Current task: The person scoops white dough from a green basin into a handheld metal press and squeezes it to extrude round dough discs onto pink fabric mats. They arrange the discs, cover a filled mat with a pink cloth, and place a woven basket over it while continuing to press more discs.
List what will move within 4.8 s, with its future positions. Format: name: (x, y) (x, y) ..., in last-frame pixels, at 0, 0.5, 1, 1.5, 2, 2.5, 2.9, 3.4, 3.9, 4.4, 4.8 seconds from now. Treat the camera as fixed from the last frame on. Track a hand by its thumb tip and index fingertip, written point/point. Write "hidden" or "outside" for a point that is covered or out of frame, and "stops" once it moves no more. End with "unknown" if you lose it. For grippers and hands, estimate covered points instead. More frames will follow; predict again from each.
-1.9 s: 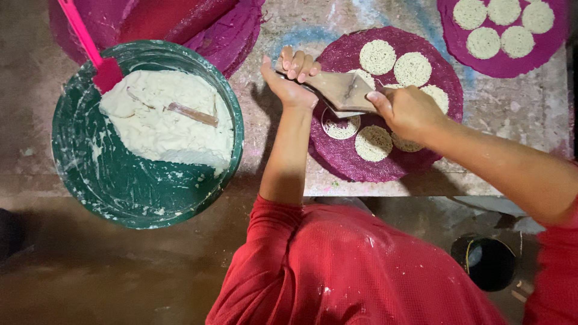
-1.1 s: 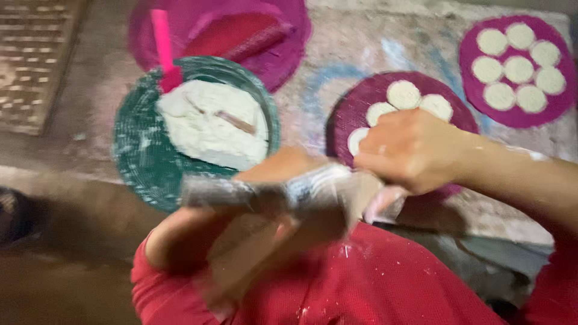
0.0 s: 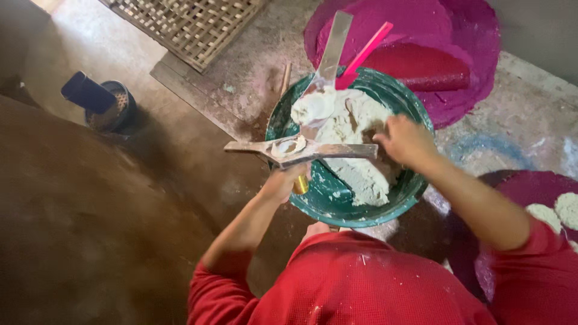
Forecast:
handheld dough press with brass barrel: (294, 152) (279, 129) (292, 132) (306, 128) (303, 137) (299, 116) (318, 147) (371, 174) (486, 245) outside (566, 286)
flat wooden dough stick: hidden (409, 128) (382, 108) (366, 142) (345, 145) (344, 151) (344, 145) (345, 138) stops
left hand: (307, 165)/(310, 162) (296, 140)/(296, 126) (303, 150)/(307, 145) (315, 121)/(303, 93) (319, 144)/(318, 133) (305, 126)/(284, 84) (336, 157)/(331, 122) (364, 192)/(380, 179) (489, 254)/(485, 235) (560, 300)/outside (518, 176)/(565, 202)
right hand: (374, 139)/(390, 125) (431, 133)/(419, 121) (390, 115)/(383, 94) (388, 144)/(384, 147) (384, 165)/(379, 156) (361, 159)/(355, 150) (358, 172)/(356, 162) (468, 148)/(473, 85) (557, 300)/outside outside outside

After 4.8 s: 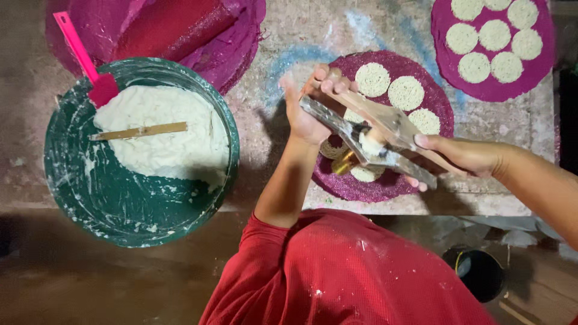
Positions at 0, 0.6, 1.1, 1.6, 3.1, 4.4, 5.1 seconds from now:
handheld dough press with brass barrel: (372, 137) (361, 119) (365, 116) (465, 128) (515, 146) (483, 128) (484, 145)
white ring mold: (336, 144) (336, 144) (336, 144) (333, 140) (316, 89) (314, 143) (316, 103)
dark pink round mesh mat: (381, 125) (381, 125) (381, 125) (381, 125) (381, 125) (373, 137) (375, 143)
left hand: (279, 74)/(318, 76) (284, 66)/(298, 81) (318, 114)/(318, 100) (335, 163)/(314, 113) (320, 111)/(301, 56) (300, 139)/(292, 133) (304, 92)/(298, 86)
right hand: (416, 137)/(405, 171) (386, 129)/(399, 153) (399, 136)/(391, 150) (476, 174)/(442, 148) (507, 201)/(471, 200) (480, 184)/(461, 155) (482, 200)/(463, 171)

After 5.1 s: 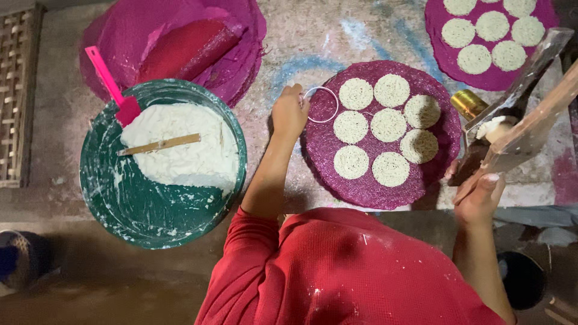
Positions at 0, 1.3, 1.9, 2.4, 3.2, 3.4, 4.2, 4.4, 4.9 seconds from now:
handheld dough press with brass barrel: (497, 131) (484, 150) (471, 141) stops
white ring mold: (320, 105) (289, 143) (285, 142) stops
dark pink round mesh mat: (381, 135) (381, 135) (388, 127) (500, 2) (429, 23) stops
dark pink round mesh mat: (188, 51) (188, 51) (188, 51) (188, 51) (188, 51) (171, 43) outside outside (382, 122)
magenta round mesh mat: hidden hidden hidden hidden outside (180, 9) outside outside (279, 56)
left hand: (308, 96)/(302, 92) (300, 141)/(297, 128) (311, 129)/(316, 112) (411, 23)/outside (237, 0)/outside (218, 25)/(219, 20) outside (349, 35)/(365, 20) (387, 165)/(381, 151)
right hand: (496, 184)/(474, 159) (467, 158)/(492, 147) (457, 90)/(459, 86) outside (473, 30)/(480, 22) (467, 94)/(466, 92) (463, 138)/(461, 130) (428, 120)/(421, 110) (427, 115)/(438, 105)

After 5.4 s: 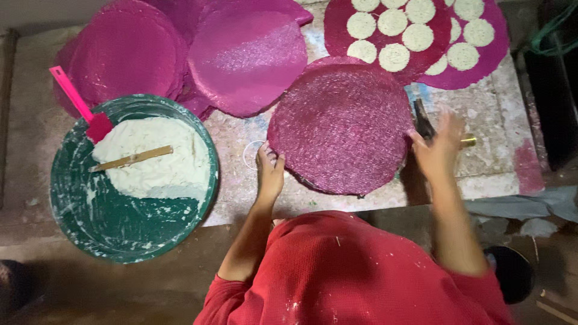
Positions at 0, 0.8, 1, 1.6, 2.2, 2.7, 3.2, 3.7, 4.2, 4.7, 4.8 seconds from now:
handheld dough press with brass barrel: (426, 134) (508, 148) (456, 117) (318, 129) (322, 125) (313, 133) (316, 120) (366, 107) (427, 114) (265, 225) (242, 254)
white ring mold: (257, 155) (302, 144) (311, 145) (308, 147) (308, 147) (308, 147) (308, 147) (312, 145) (310, 103) (304, 86) (304, 86)
dark pink round mesh mat: (340, 126) (314, 124) stops
left hand: (285, 152)/(267, 136) (298, 165)/(297, 163) (310, 161)/(314, 148) (236, 99)/(255, 106) (255, 98)/(265, 106) (247, 105)/(256, 112) (247, 92)/(258, 99) (314, 165)/(300, 114) (326, 136)/(310, 62) (261, 243)/(271, 220) (235, 241)/(240, 226)
right hand: (407, 129)/(442, 98) (466, 169)/(480, 165) (435, 166)/(424, 162) (346, 129)/(374, 158) (345, 126)/(368, 139) (338, 131)/(357, 152) (340, 118)/(359, 134) (399, 139)/(377, 145) (426, 157)/(411, 155) (292, 218)/(291, 180) (254, 237)/(263, 207)

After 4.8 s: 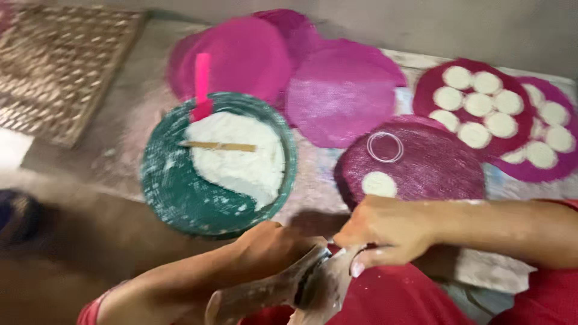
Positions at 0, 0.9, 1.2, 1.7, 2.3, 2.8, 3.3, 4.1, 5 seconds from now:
handheld dough press with brass barrel: (316, 282) (191, 169) (163, 164) (152, 175) (161, 186) (167, 183) (218, 181) (210, 166) (189, 168)
flat wooden dough stick: (219, 146) (219, 146) (215, 140) (210, 131) (232, 172) (279, 184) (257, 153) hidden (216, 149)
left hand: (305, 266)/(312, 253) (207, 173)/(207, 166) (178, 157)/(163, 147) (169, 167)/(137, 155) (178, 177)/(145, 166) (182, 173)/(161, 164) (230, 181)/(217, 158) (224, 171)/(219, 148) (204, 162)/(196, 151)
right hand: (357, 274)/(358, 247) (207, 136)/(187, 112) (195, 144)/(186, 133) (215, 130)/(211, 122) (252, 169)/(239, 165) (288, 184)/(292, 184) (262, 152)/(273, 150) (226, 172)/(221, 168) (255, 130)/(248, 128)

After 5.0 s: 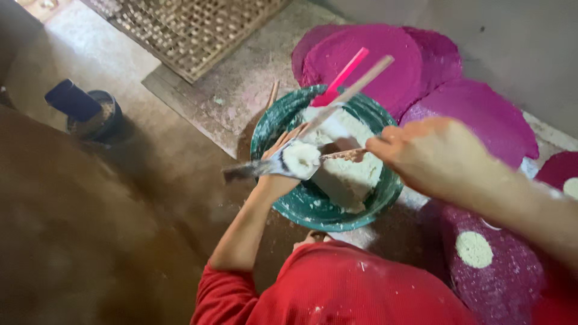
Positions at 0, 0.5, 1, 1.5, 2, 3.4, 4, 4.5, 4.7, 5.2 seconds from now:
handheld dough press with brass barrel: (298, 157) (287, 146) (292, 138) (267, 109) (440, 232) outside outside (508, 284) (493, 265) (504, 267)
flat wooden dough stick: (345, 153) (345, 150) (344, 147) (346, 154) hidden (361, 182) stops
white ring mold: (492, 223) (492, 223) (492, 223) (492, 223) hidden (465, 253) (467, 270) stops
dark pink round mesh mat: (497, 257) (497, 257) (497, 257) (497, 257) (497, 257) (504, 287) (524, 294) stops
left hand: (315, 158)/(312, 143) (309, 153)/(308, 150) (306, 144)/(295, 126) (283, 128)/(282, 117) (420, 249)/(418, 225) (431, 266)/(450, 246) (479, 271)/(481, 241) (462, 197)/(472, 203) (444, 185)/(451, 191) (464, 187)/(471, 197)
right hand: (405, 156)/(396, 149) (387, 163)/(384, 159) (353, 160)/(343, 140) (355, 160)/(351, 138) (555, 278)/outside outside outside (548, 318)/outside (521, 287)/outside (528, 299)/outside

